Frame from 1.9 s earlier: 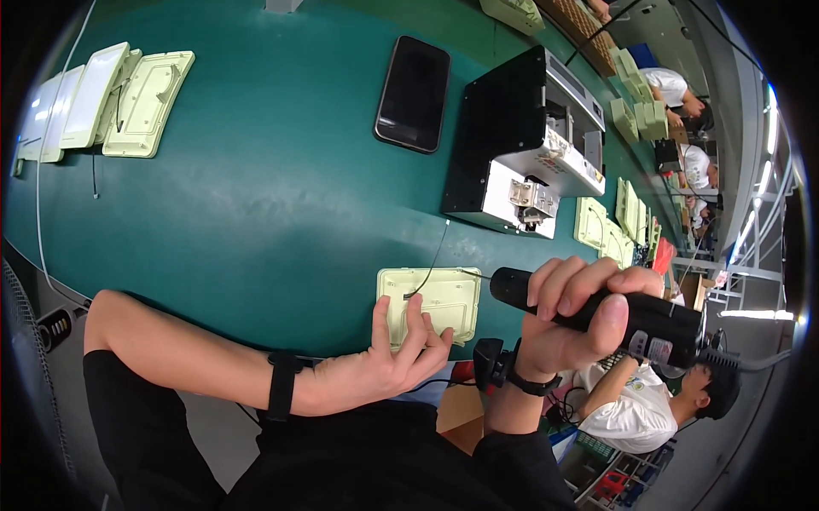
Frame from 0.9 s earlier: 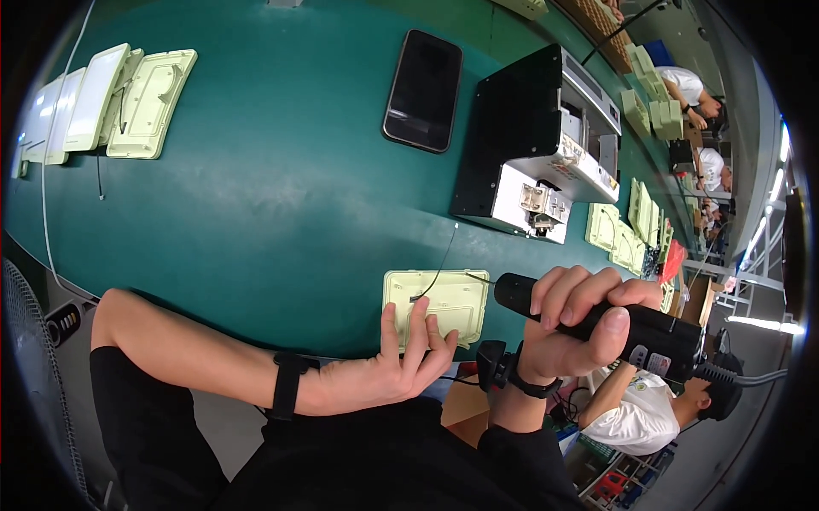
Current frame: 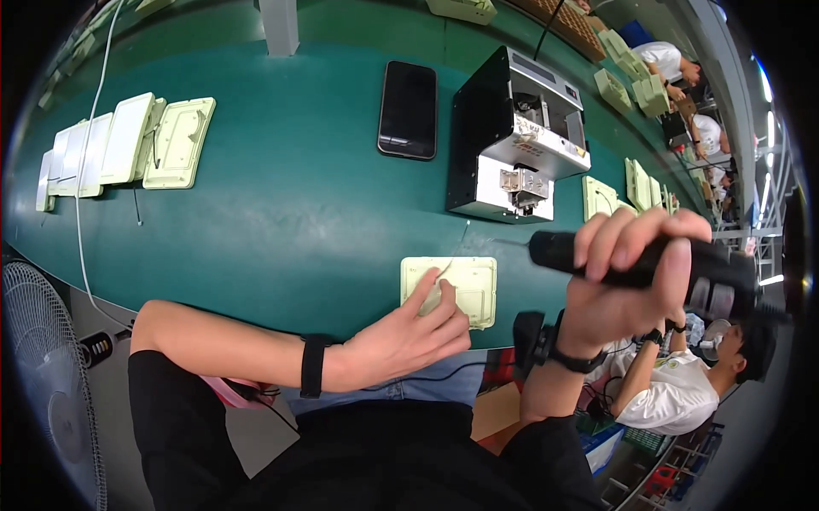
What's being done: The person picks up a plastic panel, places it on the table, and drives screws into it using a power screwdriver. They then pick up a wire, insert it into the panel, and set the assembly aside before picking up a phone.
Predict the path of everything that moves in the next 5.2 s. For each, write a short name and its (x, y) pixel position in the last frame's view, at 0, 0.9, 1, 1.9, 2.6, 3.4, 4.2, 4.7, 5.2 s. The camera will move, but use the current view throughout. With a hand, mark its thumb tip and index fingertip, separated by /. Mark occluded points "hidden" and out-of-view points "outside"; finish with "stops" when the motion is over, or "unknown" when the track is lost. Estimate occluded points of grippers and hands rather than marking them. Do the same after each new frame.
black power screwdriver: (646, 266) (547, 280) (531, 270) (654, 213) (622, 328) (611, 324) (652, 215) (551, 308) (535, 304)
left hand: (430, 343)/(457, 319) (445, 345)/(448, 325) (447, 342)/(452, 323) (427, 343)/(455, 318) (425, 346)/(454, 317) (421, 357)/(451, 325) (421, 344)/(461, 316) (426, 352)/(464, 319) (435, 347)/(463, 317)
right hand: (678, 241)/(669, 219) (495, 261)/(519, 240) (490, 254)/(512, 239) (646, 182)/(647, 179) (608, 309)/(612, 289) (593, 306)/(597, 291) (653, 177)/(659, 165) (519, 297)/(546, 258) (498, 297)/(522, 267)

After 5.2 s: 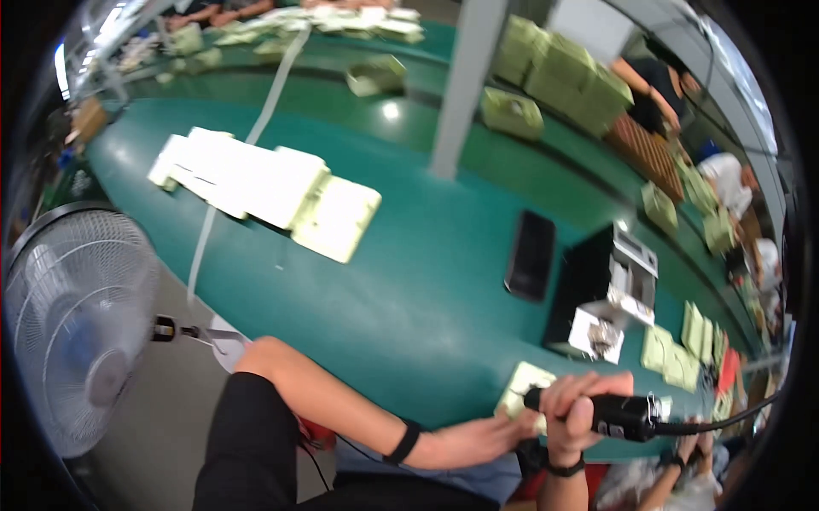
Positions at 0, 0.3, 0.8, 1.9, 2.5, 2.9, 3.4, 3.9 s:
black power screwdriver: (599, 413) (597, 416) (684, 409) (632, 458) (629, 451) (692, 350) (618, 452) (605, 449)
pale green plastic panel with wire: (527, 395) (525, 389) (538, 400) (546, 395) (545, 393) (543, 396) (537, 392) (536, 392)
left hand: (498, 443)/(528, 422) (499, 438)/(533, 419) (518, 418)/(543, 370) (493, 422)/(536, 363) stops
right hand: (578, 405)/(595, 388) (589, 415)/(601, 389) (701, 399)/(706, 383) (631, 452)/(639, 439) (628, 450)/(636, 432) (697, 326)/(701, 317) (621, 457)/(634, 430) (591, 455)/(606, 431)

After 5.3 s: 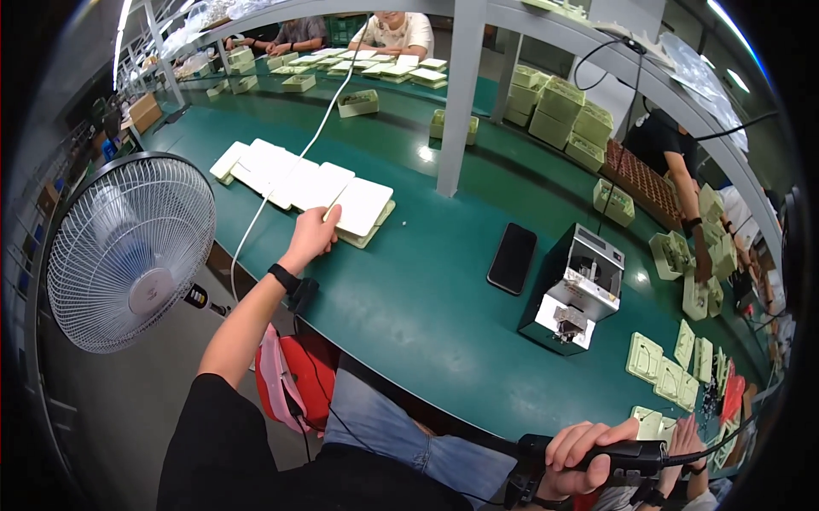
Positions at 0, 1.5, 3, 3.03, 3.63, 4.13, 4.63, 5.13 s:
black power screwdriver: (599, 456) (647, 321) (595, 352) (596, 353) (636, 316) (570, 331) (565, 326) (642, 307)
pale green plastic panel with wire: (648, 423) (505, 378) (499, 383) (499, 383) (501, 383) (498, 384) (502, 385) (505, 373)
left hand: (338, 206)/(333, 214) (480, 424)/(515, 404) (480, 430)/(514, 415) (481, 430)/(514, 415) (482, 427)/(515, 411) (487, 429)/(501, 412) (487, 428)/(499, 411) (480, 414)/(506, 396)
right hand: (603, 455)/(607, 437) (632, 293)/(645, 287) (587, 338)/(595, 333) (587, 339)/(595, 334) (644, 288)/(647, 285) (570, 323)/(577, 310) (561, 316)/(569, 308) (656, 280)/(655, 277)

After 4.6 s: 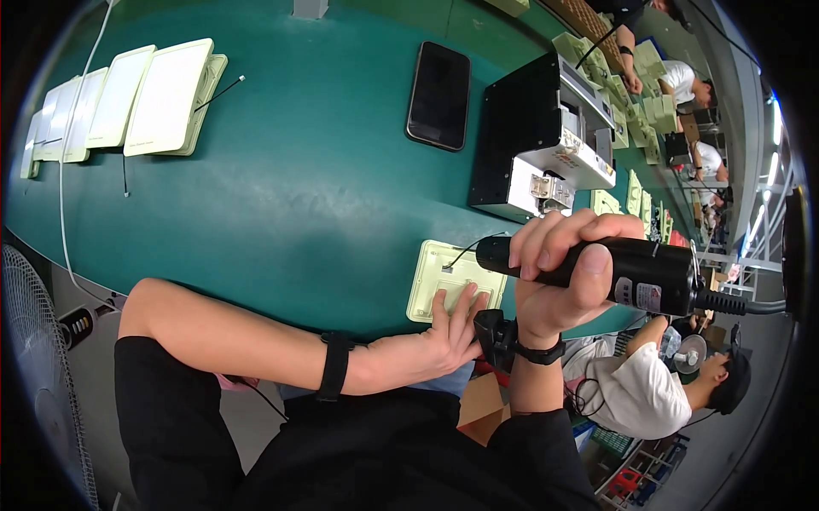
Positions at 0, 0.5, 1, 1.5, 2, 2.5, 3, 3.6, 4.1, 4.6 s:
black power screwdriver: (595, 266) (678, 231) (634, 315) (622, 313) (681, 277) (616, 308) (577, 289) (563, 283) (715, 220) (679, 248)
pale green plastic panel with wire: (456, 284) (458, 272) (457, 269) (458, 269) (472, 260) (475, 251) (472, 251) (472, 251) (476, 255) (480, 260)
left hand: (452, 340)/(460, 317) (438, 328)/(465, 300) (433, 327)/(460, 300) (434, 327)/(463, 297) (445, 325)/(478, 292) (450, 328)/(483, 289) (445, 333)/(479, 293) (435, 336)/(467, 298) (457, 335)/(492, 286) (430, 287)/(457, 220)
right hand: (596, 255)/(591, 224) (706, 209)/(693, 192) (646, 304)/(644, 281) (629, 297)/(629, 282) (715, 268)/(705, 247) (652, 320)/(643, 273) (582, 284)/(580, 237) (553, 283)/(551, 232) (752, 246)/(744, 223) (691, 213)/(690, 198)

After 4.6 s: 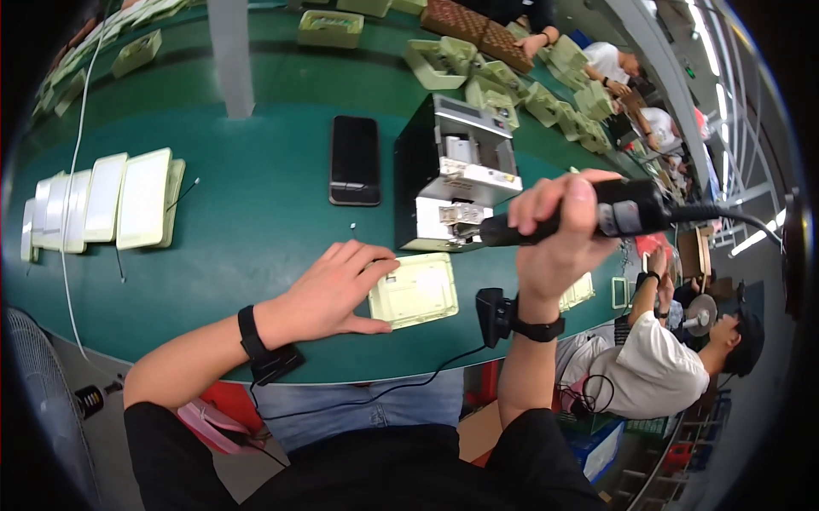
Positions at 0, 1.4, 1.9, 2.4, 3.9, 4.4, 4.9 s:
black power screwdriver: (582, 217) (457, 283) (452, 288) (505, 312) (562, 290) (561, 295) (563, 305)
left hand: (382, 323)/(391, 261) (386, 327)/(398, 265) (385, 324)/(397, 264) (379, 311)/(390, 258) (354, 168)/(348, 112) (355, 163)/(342, 116) (350, 165)/(332, 117)
right hand: (581, 179)/(580, 167) (463, 279)/(463, 242) (436, 291)/(458, 248) (484, 321)/(488, 279) (560, 272)/(562, 262) (553, 282)/(561, 268) (545, 290)/(555, 278)

